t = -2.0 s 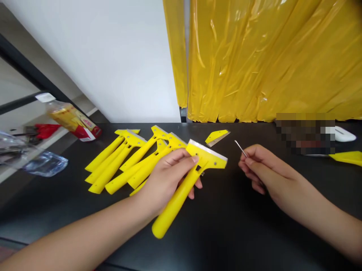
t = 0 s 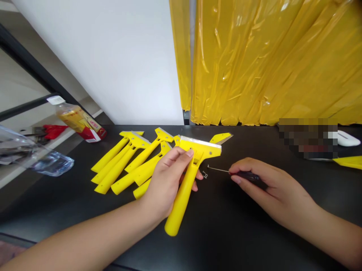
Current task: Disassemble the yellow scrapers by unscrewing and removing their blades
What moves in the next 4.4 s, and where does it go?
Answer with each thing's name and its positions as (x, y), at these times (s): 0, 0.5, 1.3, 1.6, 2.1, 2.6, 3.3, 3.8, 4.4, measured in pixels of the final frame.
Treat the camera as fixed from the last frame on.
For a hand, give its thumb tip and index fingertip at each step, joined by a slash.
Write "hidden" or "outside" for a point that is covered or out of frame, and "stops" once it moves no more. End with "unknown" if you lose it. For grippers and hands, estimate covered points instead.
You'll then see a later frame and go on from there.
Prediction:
yellow scraper: (188, 181) (187, 181) (179, 168) (185, 178) (196, 207) stops
small screwdriver with dark red handle: (236, 174) (238, 174) (244, 175) (273, 184) (277, 176) (273, 175) (271, 175) (271, 175) (275, 180)
small metal screw: (209, 166) (212, 162) (215, 162) (222, 174) (219, 177) (218, 176) (219, 177) (218, 175) (219, 174)
left hand: (195, 150)/(196, 157) (193, 147)/(195, 154) (188, 139)/(186, 142) (197, 148)/(193, 156) (212, 174)/(210, 179) (213, 175)/(212, 183) stops
right hand: (235, 179)/(230, 175) (236, 179)/(231, 175) (242, 181)/(237, 176) (264, 186)/(261, 184) (278, 180)/(272, 175) (270, 176)/(267, 175) (266, 176)/(265, 176) (266, 176)/(264, 175) (267, 183)/(266, 179)

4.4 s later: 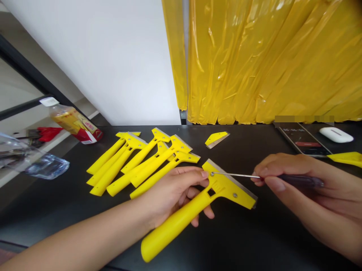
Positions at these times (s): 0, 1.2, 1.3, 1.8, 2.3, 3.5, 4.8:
yellow scraper: (192, 209) (194, 212) (193, 212) (188, 202) (187, 200) (186, 202) (188, 178)
small screwdriver with dark red handle: (268, 178) (257, 204) (256, 201) (252, 182) (249, 181) (248, 178) (248, 177)
small metal screw: (212, 174) (214, 181) (213, 178) (204, 164) (204, 163) (203, 162) hidden
left hand: (210, 174)/(209, 181) (216, 181)/(213, 195) (214, 178)/(211, 191) (205, 165)/(201, 176) (203, 164)/(198, 175) (202, 165)/(198, 177) (201, 172)/(214, 165)
right hand: (261, 181)/(259, 178) (264, 223)/(256, 218) (264, 220)/(253, 221) (255, 191)/(256, 185) (249, 187)/(252, 186) (249, 188)/(249, 177) (251, 173)/(268, 205)

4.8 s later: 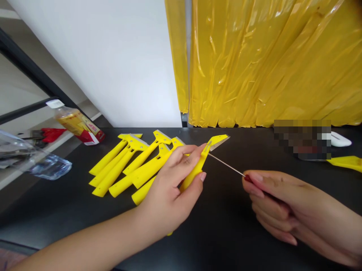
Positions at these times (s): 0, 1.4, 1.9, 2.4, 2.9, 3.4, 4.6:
yellow scraper: (191, 178) (187, 164) (187, 165) (179, 174) stops
small screwdriver with dark red handle: (248, 178) hidden hidden hidden hidden (251, 185) (255, 179)
yellow scraper body without blade: (355, 163) (355, 163) (271, 168) (215, 171) (176, 173) (181, 180) (195, 214)
yellow clamp plate: (218, 139) (218, 139) (218, 139) (218, 139) (218, 139) (225, 167) (246, 169)
metal scraper blade: (221, 143) (221, 143) (221, 143) (221, 143) (221, 143) (226, 176) (236, 177)
left hand: (202, 174)/(215, 166) (191, 171)/(199, 157) (206, 181)/(208, 165) (234, 215)/(240, 179) (182, 142)/(188, 143) (188, 147)/(192, 155) (219, 190)/(219, 202)

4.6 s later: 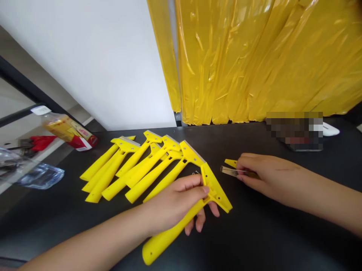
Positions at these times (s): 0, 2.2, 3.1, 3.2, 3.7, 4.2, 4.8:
small screwdriver with dark red handle: (249, 173) (258, 172) (245, 162) (245, 162) (243, 172) (243, 167) (240, 195)
yellow scraper body without blade: (191, 213) (191, 212) (193, 222) (192, 222) (192, 239) (192, 223) (190, 230)
metal scraper blade: (231, 172) (240, 175) (231, 184) (231, 184) (223, 188) (237, 189) (231, 212)
left hand: (213, 187)/(214, 199) (214, 186)/(214, 198) (226, 199)/(224, 201) (227, 200)/(224, 202) (234, 227)/(231, 218) (226, 196)/(223, 203) (222, 200)/(219, 211)
right hand: (239, 172)/(244, 177) (241, 180)/(249, 185) (232, 176)/(240, 182) (233, 176)/(241, 183) (227, 184)/(235, 193) (229, 177)/(236, 184) (222, 197)/(232, 213)

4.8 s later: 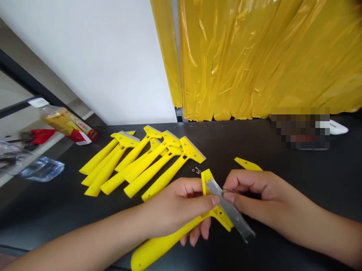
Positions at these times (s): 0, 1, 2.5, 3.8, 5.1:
small screwdriver with dark red handle: (240, 193) (250, 195) (239, 176) (240, 194) (267, 225)
yellow scraper body without blade: (188, 227) (187, 219) (182, 214) (176, 241) (178, 216)
metal scraper blade: (230, 210) (218, 193) (216, 179) (219, 189) (213, 185)
left hand: (221, 198)/(218, 209) (217, 179)/(215, 196) (212, 172)/(208, 189) (222, 189)/(211, 210) (213, 173)/(212, 198)
right hand: (222, 194)/(231, 210) (226, 196)/(230, 210) (224, 185)/(229, 193) (221, 196)/(240, 214) (244, 207)/(226, 205)

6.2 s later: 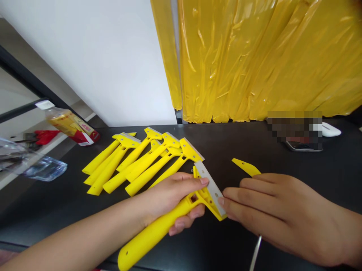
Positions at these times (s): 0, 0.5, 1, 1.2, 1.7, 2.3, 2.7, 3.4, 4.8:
small screwdriver with dark red handle: (260, 239) (254, 264) (252, 265) (248, 249) (249, 248) (251, 200) (242, 189) (244, 178) (240, 182)
yellow scraper body without blade: (176, 213) (173, 221) (173, 218) (173, 222) (173, 216) (178, 250) (167, 261) (175, 242) (183, 237)
metal scraper blade: (212, 188) (213, 196) (213, 195) (212, 188) (210, 184) (222, 212) (225, 219) (228, 204) (226, 211)
left hand: (210, 177)/(210, 204) (212, 186)/(203, 226) (213, 185)/(204, 221) (209, 175)/(195, 226) (207, 173)/(200, 216) (221, 211)/(213, 231) (226, 220)/(208, 243) (222, 206)/(216, 235) (227, 201)/(210, 231)
right hand: (245, 214)/(221, 205) (247, 246)/(221, 226) (241, 249)/(226, 233) (243, 236)/(227, 220) (244, 226)/(226, 218) (230, 194)/(214, 179) (219, 193)/(221, 200) (224, 182)/(232, 192) (215, 185)/(217, 195)

